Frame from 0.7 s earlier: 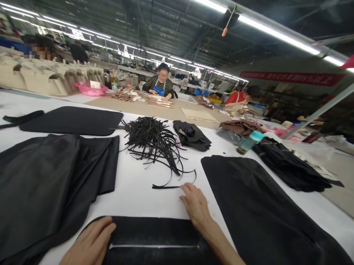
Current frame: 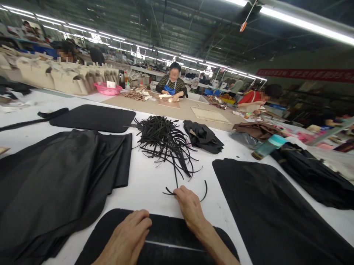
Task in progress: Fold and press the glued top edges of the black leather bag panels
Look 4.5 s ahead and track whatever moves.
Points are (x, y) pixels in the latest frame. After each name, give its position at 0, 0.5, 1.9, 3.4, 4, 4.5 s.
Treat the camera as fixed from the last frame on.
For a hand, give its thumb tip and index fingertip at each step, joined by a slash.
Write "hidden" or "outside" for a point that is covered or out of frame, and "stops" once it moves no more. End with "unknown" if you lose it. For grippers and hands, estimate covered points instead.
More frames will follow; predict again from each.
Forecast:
thin black strip: (185, 197) (191, 216) (163, 254) (166, 252) stops
left hand: (146, 229)/(153, 230) (159, 225)/(168, 216) (116, 248)/(109, 264) (120, 243)/(115, 253) stops
right hand: (179, 196)/(173, 193) (177, 210)/(172, 217) (216, 259)/outside (211, 261)/outside (213, 260)/outside (213, 258)/outside

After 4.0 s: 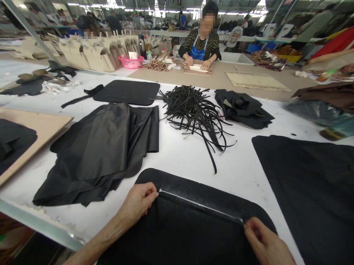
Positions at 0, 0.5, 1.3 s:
left hand: (157, 192)/(155, 200) (157, 193)/(154, 199) (147, 211)/(161, 203)
right hand: (245, 227)/(249, 239) (246, 226)/(250, 238) (252, 228)/(256, 239)

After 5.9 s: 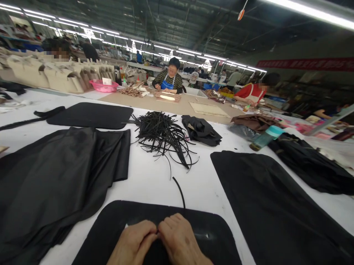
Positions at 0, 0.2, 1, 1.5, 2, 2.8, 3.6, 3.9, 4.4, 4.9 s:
thin black strip: (184, 208) (162, 221) (170, 224) (169, 222) (170, 222) (169, 222) (169, 223) (173, 222) (172, 223) (176, 222)
left hand: (154, 231)/(154, 243) (138, 217)/(135, 232) (127, 214)/(123, 222) (126, 215)/(123, 222) (126, 215)/(123, 223) (126, 216)/(123, 223) (123, 227)/(136, 220) (116, 238)/(137, 223) (121, 235)/(145, 222) (126, 235)/(154, 219)
right hand: (161, 227)/(163, 238) (183, 221)/(183, 228) (205, 228)/(209, 240) unknown

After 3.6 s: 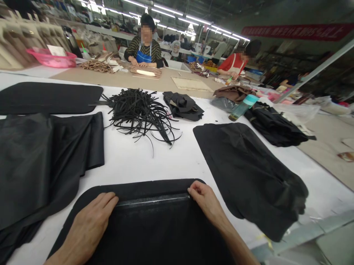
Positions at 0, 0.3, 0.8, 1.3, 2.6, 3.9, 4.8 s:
black leather panel with slit: (155, 234) (155, 234) (155, 234) (155, 234) (149, 235) (144, 240) (149, 241)
thin black strip: (153, 196) (157, 194) (156, 195) (160, 193) hidden hidden hidden
left hand: (103, 210)/(119, 200) (98, 221)/(122, 203) (100, 218)/(128, 200) (108, 216)/(138, 196) (128, 213)/(145, 197) (121, 211)/(128, 212) (134, 208)/(137, 215)
right hand: (190, 189)/(192, 196) (190, 189)/(192, 197) (190, 191)/(193, 198) (191, 190)/(194, 194) (161, 209)/(151, 195) (153, 207)/(147, 211) (160, 208)/(156, 213)

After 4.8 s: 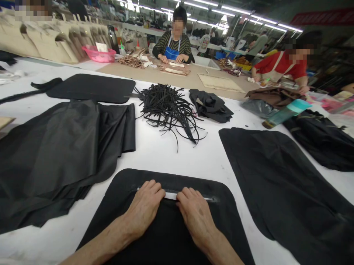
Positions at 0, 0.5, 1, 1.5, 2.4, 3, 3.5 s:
black leather panel with slit: (167, 228) (172, 229) (170, 228) (170, 228) (173, 230) (180, 229) (172, 229)
left hand: (160, 195)/(162, 202) (161, 198)/(164, 201) (162, 201)/(168, 199) (165, 205)/(172, 203) (161, 205)/(173, 199) (161, 205)/(173, 200) (149, 205)/(160, 199)
right hand: (183, 202)/(179, 206) (192, 202)/(188, 205) (180, 201)/(175, 199) (178, 203)/(173, 200) (209, 210)/(200, 203) (217, 214)/(205, 201) (213, 216)/(202, 202)

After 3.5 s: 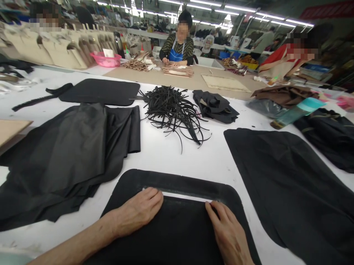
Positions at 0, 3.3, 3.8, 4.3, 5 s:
black leather panel with slit: (177, 230) hidden (165, 206) (163, 204) (161, 218)

